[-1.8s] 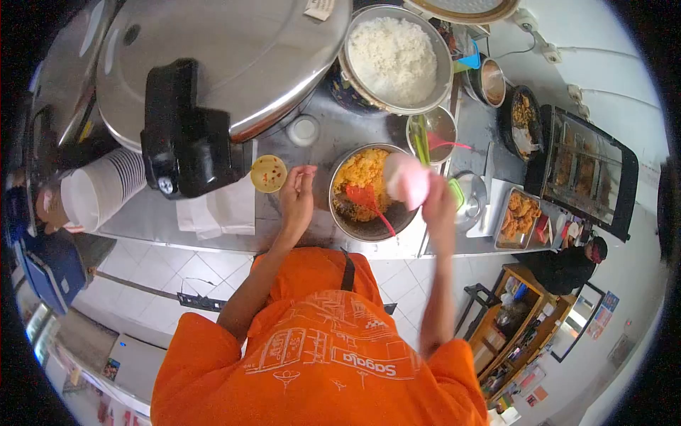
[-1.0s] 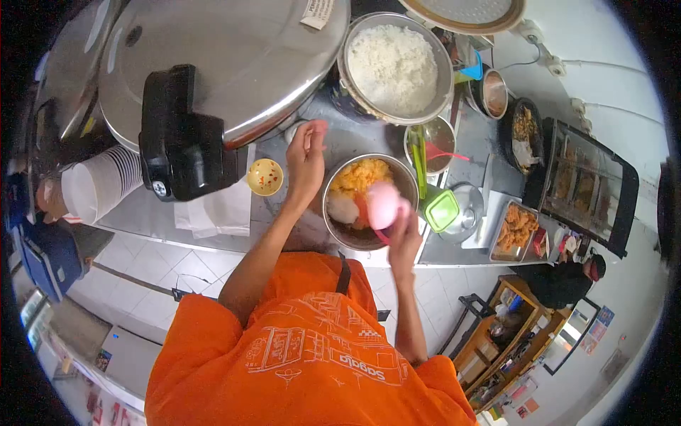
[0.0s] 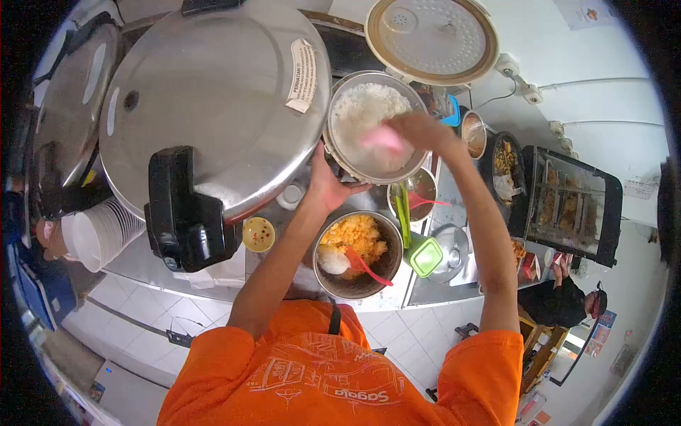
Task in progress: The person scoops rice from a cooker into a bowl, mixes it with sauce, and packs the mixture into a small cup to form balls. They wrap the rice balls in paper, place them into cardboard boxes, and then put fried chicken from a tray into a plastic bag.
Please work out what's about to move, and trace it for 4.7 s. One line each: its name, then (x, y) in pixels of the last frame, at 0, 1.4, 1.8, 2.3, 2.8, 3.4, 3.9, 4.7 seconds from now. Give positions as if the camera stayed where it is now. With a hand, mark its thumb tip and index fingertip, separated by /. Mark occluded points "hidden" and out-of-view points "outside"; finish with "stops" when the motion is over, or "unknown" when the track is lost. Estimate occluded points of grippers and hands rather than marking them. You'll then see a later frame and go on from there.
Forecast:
pink plastic ladle: (383, 140) (376, 145) (411, 174) (361, 267) (411, 208) (369, 136) (382, 164) (374, 158)
left hand: (323, 137)/(351, 137) (330, 140)/(367, 141) (303, 192)/(316, 184) (289, 221)/(291, 212) (392, 182)/(399, 164) (314, 152)/(330, 156) (338, 148)/(365, 141) (337, 148)/(363, 146)
right hand: (393, 134)/(384, 124) (389, 139)/(384, 141) (426, 170)/(415, 181) (374, 273)/(379, 267) (434, 209)/(417, 202) (380, 127)/(377, 123) (388, 148)/(377, 144) (383, 144)/(386, 152)

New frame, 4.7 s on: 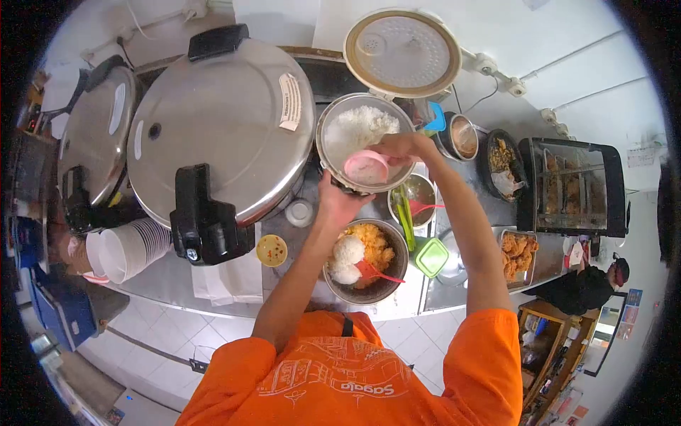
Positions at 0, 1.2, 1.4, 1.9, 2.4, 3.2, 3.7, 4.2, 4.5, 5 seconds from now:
pink plastic ladle: (367, 168) (386, 268) (430, 261) (442, 153) (422, 150) (411, 159) stops
white rice cooker lid: (402, 53) (418, 77) (394, 104) (366, 140) stops
red plastic spoon: (371, 272) (371, 272) (371, 272) (371, 272) (371, 272) (384, 252) (367, 283) (352, 272) (348, 282) (367, 268)
large metal mixing bowl: (364, 261) (364, 261) (364, 261) (364, 261) (364, 261) (365, 263) (366, 269) (367, 272) (365, 273) (362, 282)
left hand: (331, 162)/(355, 159) (444, 35)/(431, 22) (417, 134)/(422, 117) (376, 187)/(362, 163) (373, 194)/(361, 171) (324, 269)/(346, 276) (336, 269)/(356, 270) (333, 268)/(352, 269) (332, 270)/(348, 271) (327, 275)/(343, 276)
right hand: (374, 156)/(379, 163) (402, 272)/(387, 273) (441, 268)/(429, 255) (431, 161)/(427, 153) (409, 161)/(412, 155) (391, 274)/(394, 271) (376, 288)/(376, 288) (364, 279)/(366, 281) (357, 289)/(362, 288) (384, 275)/(383, 273)

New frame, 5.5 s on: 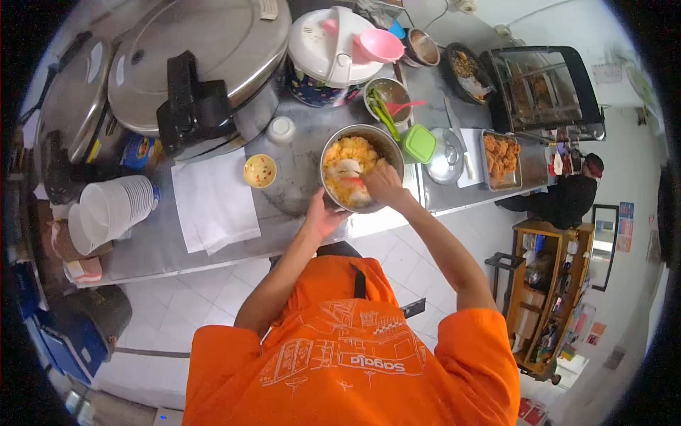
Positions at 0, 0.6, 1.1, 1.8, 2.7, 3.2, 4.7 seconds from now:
red plastic spoon: (354, 181) (363, 170) stops
left hand: (326, 182)/(340, 182) (360, 222)/(361, 222) (480, 224)/(477, 225) (567, 187)/(566, 186) (551, 173)/(549, 171) (548, 187)/(547, 185) (535, 205)/(532, 205)
right hand: (372, 180)/(370, 178) (459, 225)/(450, 229) (512, 247)/(511, 241) (495, 276)/(492, 276) (570, 145)/(571, 144) (570, 143)/(569, 142) (575, 158)/(574, 158)

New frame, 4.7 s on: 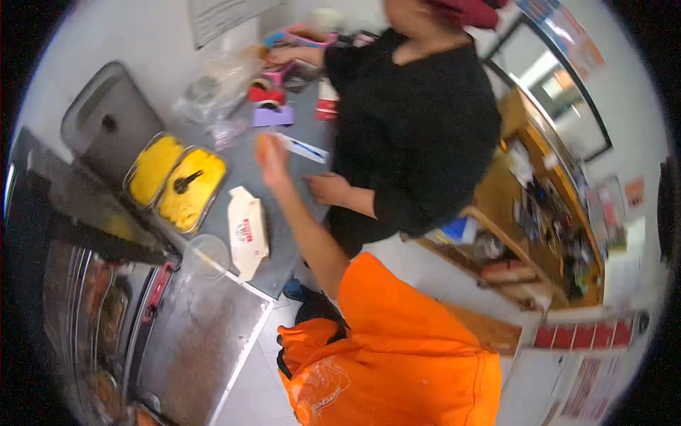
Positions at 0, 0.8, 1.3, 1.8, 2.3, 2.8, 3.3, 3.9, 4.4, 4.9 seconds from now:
orange seasoning sachet: (262, 147) (227, 316) (215, 387) outside outside stops
orange seasoning sachet: hidden (203, 320) (194, 423) outside outside hidden outside stops
left hand: (269, 388)/(272, 385) (185, 343)/(192, 339) outside outside unknown
right hand: (267, 134)/(265, 139) (194, 311)/(196, 311) (191, 422)/(189, 418) outside unknown

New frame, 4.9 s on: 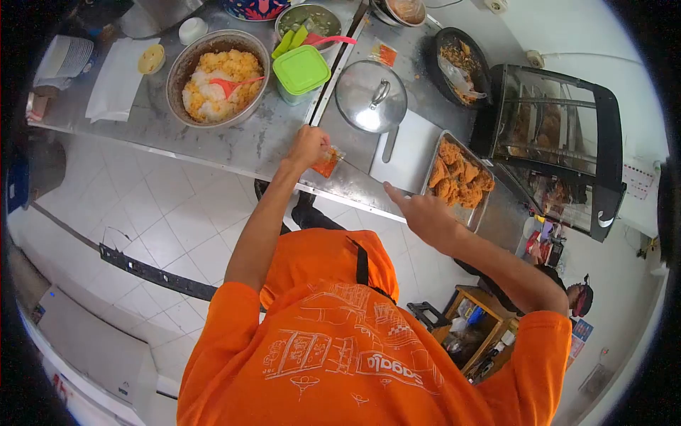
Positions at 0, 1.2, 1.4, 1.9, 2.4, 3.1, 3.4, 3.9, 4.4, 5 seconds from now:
orange seasoning sachet: (327, 161) (340, 156) (346, 161) (311, 150) (199, 77) (191, 94) (197, 92) (194, 89) stops
white-handled kitchen knife: (372, 179) (412, 137) stops
left hand: (326, 145)/(327, 144) (337, 144)/(332, 128) (350, 146)/(346, 122) (309, 163)/(305, 144) (187, 91)/(184, 83) (172, 91)/(184, 94) (181, 95)/(191, 98) (183, 102)/(192, 101) (191, 93)/(203, 91) (191, 88)/(200, 89)
right hand: (414, 212)/(393, 180) (406, 168)/(416, 155) (389, 179)/(375, 169) (330, 139)/(324, 136) (215, 64)/(211, 63) (214, 74)/(214, 79) (211, 72)/(217, 77) (208, 75)/(215, 79) stops

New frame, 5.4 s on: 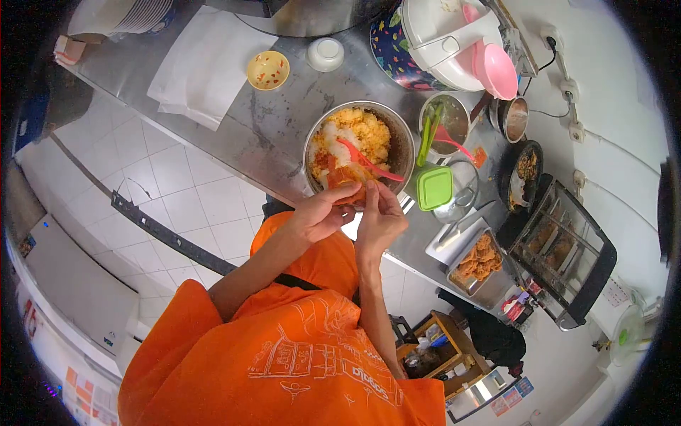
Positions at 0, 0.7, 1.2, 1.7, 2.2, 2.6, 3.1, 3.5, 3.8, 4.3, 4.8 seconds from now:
orange seasoning sachet: (349, 183) (356, 183) (347, 182) (342, 176) (336, 184) (340, 181) (347, 178) (345, 177) (338, 179) (330, 190) (337, 191)
left hand: (350, 180)/(358, 178) (342, 192)/(351, 190) (356, 193)/(361, 183) (345, 184)/(346, 181) (337, 188)/(338, 194) (339, 185)/(336, 178) (332, 180)/(330, 175) (332, 183)/(330, 179) (330, 180)/(326, 184) (320, 171)/(323, 179) (336, 178)/(330, 183)
right hand: (374, 185)/(373, 183) (381, 189)/(380, 186) (373, 189)/(371, 187) (375, 186)/(372, 186) (387, 188)/(385, 188) (364, 198)/(360, 191) (356, 189)/(356, 182) (353, 182)/(345, 180) (341, 187)/(341, 185) (340, 182)/(337, 192) (352, 177)/(349, 181)

